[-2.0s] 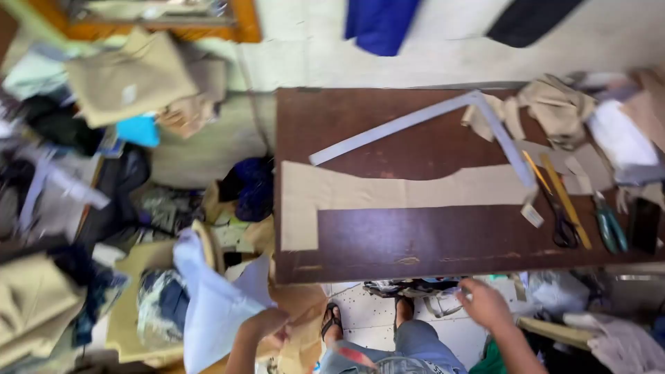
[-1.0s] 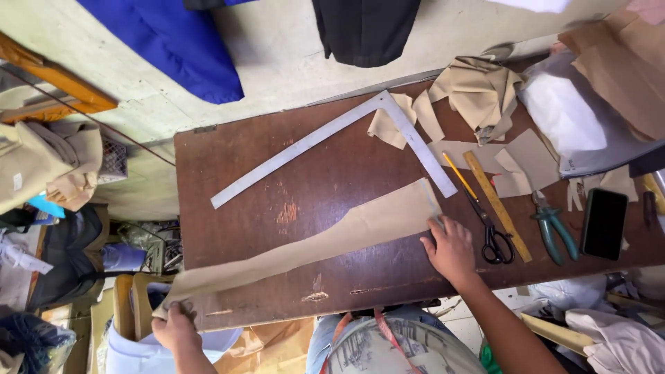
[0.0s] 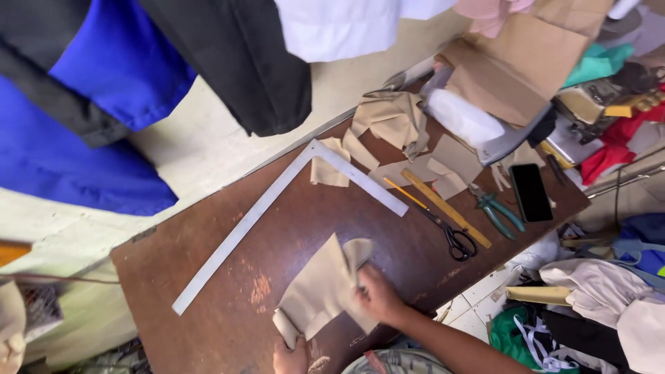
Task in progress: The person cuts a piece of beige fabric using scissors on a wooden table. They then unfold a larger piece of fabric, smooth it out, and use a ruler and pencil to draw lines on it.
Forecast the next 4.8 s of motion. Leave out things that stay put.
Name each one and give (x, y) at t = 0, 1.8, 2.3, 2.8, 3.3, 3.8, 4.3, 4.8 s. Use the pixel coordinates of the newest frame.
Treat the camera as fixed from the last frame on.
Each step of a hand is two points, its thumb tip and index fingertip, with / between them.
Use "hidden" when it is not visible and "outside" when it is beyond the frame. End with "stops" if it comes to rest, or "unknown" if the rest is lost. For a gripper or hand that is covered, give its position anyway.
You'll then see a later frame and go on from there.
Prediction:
long L-shaped beige fabric: (324, 286) (471, 147) (427, 158) (551, 61) (529, 88) (529, 88) hidden hidden
flat beige fabric scraps: (439, 168) (439, 168) (413, 171) hidden hidden hidden hidden hidden
tapered beige fabric strip: (359, 150) (359, 150) (359, 150) (359, 150) (358, 148) (364, 186) (360, 240) (308, 266)
left hand: (302, 335)/(291, 340) (336, 313)/(322, 308) unknown
right hand: (358, 287)/(356, 283) (485, 128)/(490, 118) (437, 152)/(446, 140) (552, 68)/(616, 76) (363, 156)/(369, 140) (363, 239)/(364, 235) (380, 234)/(381, 225) (339, 246)/(349, 219)

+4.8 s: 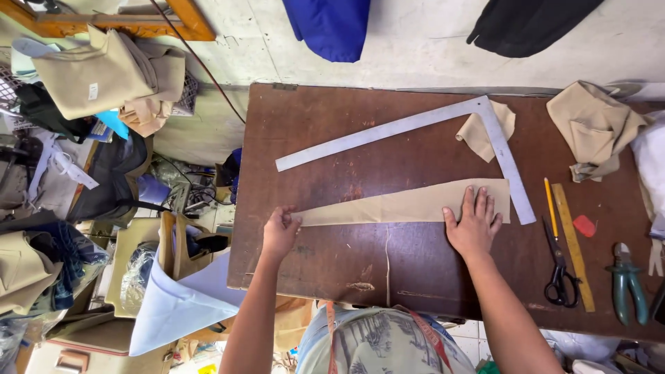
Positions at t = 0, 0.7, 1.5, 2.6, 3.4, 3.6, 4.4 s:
black scissors: (558, 273) (558, 273) (473, 299) (336, 255) (417, 288) (420, 279) (414, 271)
left hand: (299, 220)/(293, 209) (363, 281)/(369, 275) (306, 219)/(303, 222) (304, 226)/(288, 224) (310, 277)/(292, 265) (380, 270)/(371, 240) (402, 258)/(394, 221)
right hand: (445, 208)/(469, 190) (471, 289)/(471, 287) (454, 298)/(461, 303) (326, 264)/(339, 278) (409, 295)/(417, 316) (411, 282)/(411, 300) (405, 274)/(406, 293)

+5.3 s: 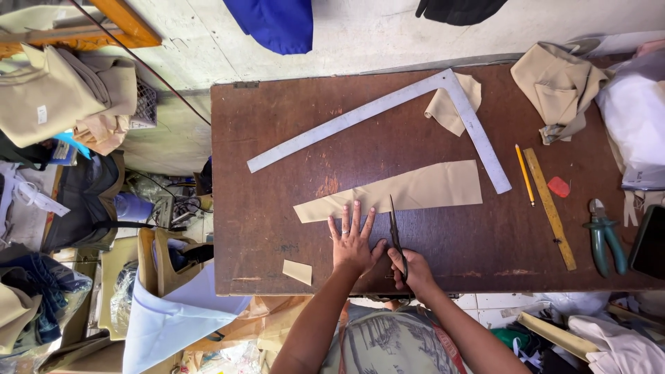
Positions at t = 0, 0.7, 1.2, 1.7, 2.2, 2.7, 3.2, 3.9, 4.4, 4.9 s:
tapered beige fabric strip: (393, 192) (391, 192) (348, 202) (338, 212) (349, 209) (347, 207) (347, 207) (347, 207) (346, 207) (341, 205)
black scissors: (397, 241) (395, 231) (393, 221) (410, 266) (403, 282) (386, 274) (386, 271) (376, 255) (366, 240) (356, 223)
left hand: (386, 243)/(374, 208) (385, 241)/(373, 207) (384, 243)/(373, 209) (350, 231)/(317, 208) (356, 244)/(334, 198) stops
right hand: (389, 248)/(392, 268) (388, 236)/(394, 260) (383, 224)/(388, 245) (406, 286)/(418, 296) (402, 300)/(420, 315) (375, 285)/(394, 303) (376, 285)/(394, 301) (369, 272)/(387, 285) (358, 257)/(376, 271) (345, 238)/(362, 252)

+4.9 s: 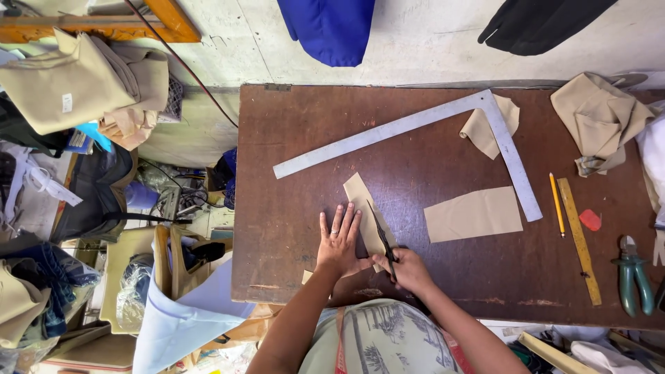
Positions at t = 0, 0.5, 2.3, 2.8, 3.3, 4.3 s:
tapered beige fabric strip: (368, 220) (366, 219) (341, 193) stops
black scissors: (386, 242) (381, 231) (514, 281) (546, 265) (543, 279) (543, 279)
small folded beige fabric scrap: (489, 126) (489, 126) (489, 126) (489, 126) (482, 131) (485, 241)
left hand: (377, 262)/(360, 212) (377, 260)/(361, 210) (420, 284)/(424, 248) unknown
right hand: (372, 256)/(389, 272) (368, 244)/(383, 258) (485, 285)/(502, 306) (511, 271)/(523, 269) (469, 152)/(474, 147) (511, 240)/(511, 238)

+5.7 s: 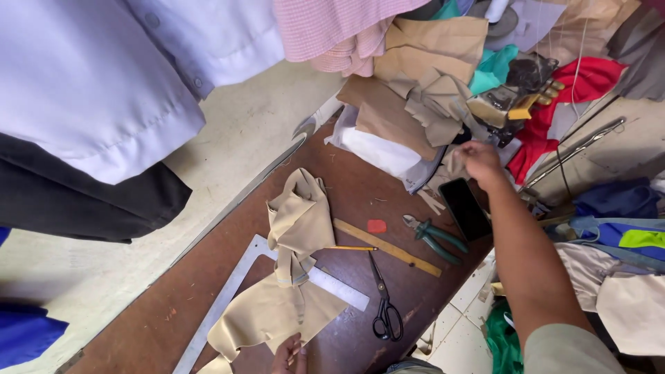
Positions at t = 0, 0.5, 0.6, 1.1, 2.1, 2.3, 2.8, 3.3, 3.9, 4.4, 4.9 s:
black scissors: (384, 306) (384, 306) (384, 306) (384, 306) (384, 306) (384, 306) (379, 322) outside outside outside outside
rounded beige fabric strip: (456, 162) (441, 235) (403, 293) (276, 338) outside outside outside outside outside outside outside
left hand: (302, 347)/(298, 334) (357, 324)/(330, 273) (375, 344)/(341, 275) outside outside outside outside outside outside outside outside
right hand: (457, 151)/(458, 149) (422, 231)/(409, 228) (384, 294)/(376, 296) (301, 305)/(293, 293) (392, 265)/(403, 264) (398, 309)/(410, 298) (386, 335)/(389, 324) outside outside outside outside

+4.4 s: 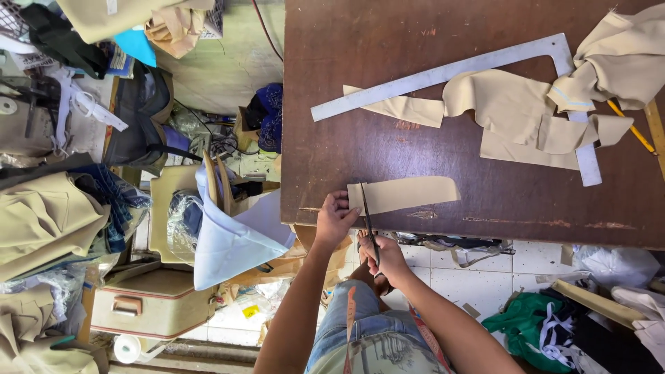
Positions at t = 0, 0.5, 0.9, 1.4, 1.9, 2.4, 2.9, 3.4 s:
black scissors: (371, 231) (411, 230) (504, 197) (504, 204) hidden hidden hidden hidden
rounded beige fabric strip: (405, 194) (396, 193) (394, 191) (388, 144) (385, 125) (382, 184) (337, 185) (220, 200)
left hand: (359, 210)/(345, 193) (352, 223)/(334, 206) (364, 178)/(353, 173) (371, 112)/(366, 104) (375, 147)/(356, 140) (363, 174)/(375, 183) (305, 177)/(316, 181) (202, 190)/(207, 189)
right hand: (357, 236)/(364, 253) (407, 235)/(406, 244) (483, 222)/(504, 221) (420, 152)/(423, 153) (396, 142)/(410, 122) (391, 186)/(389, 182) (349, 178)/(347, 175) (210, 191)/(210, 188)

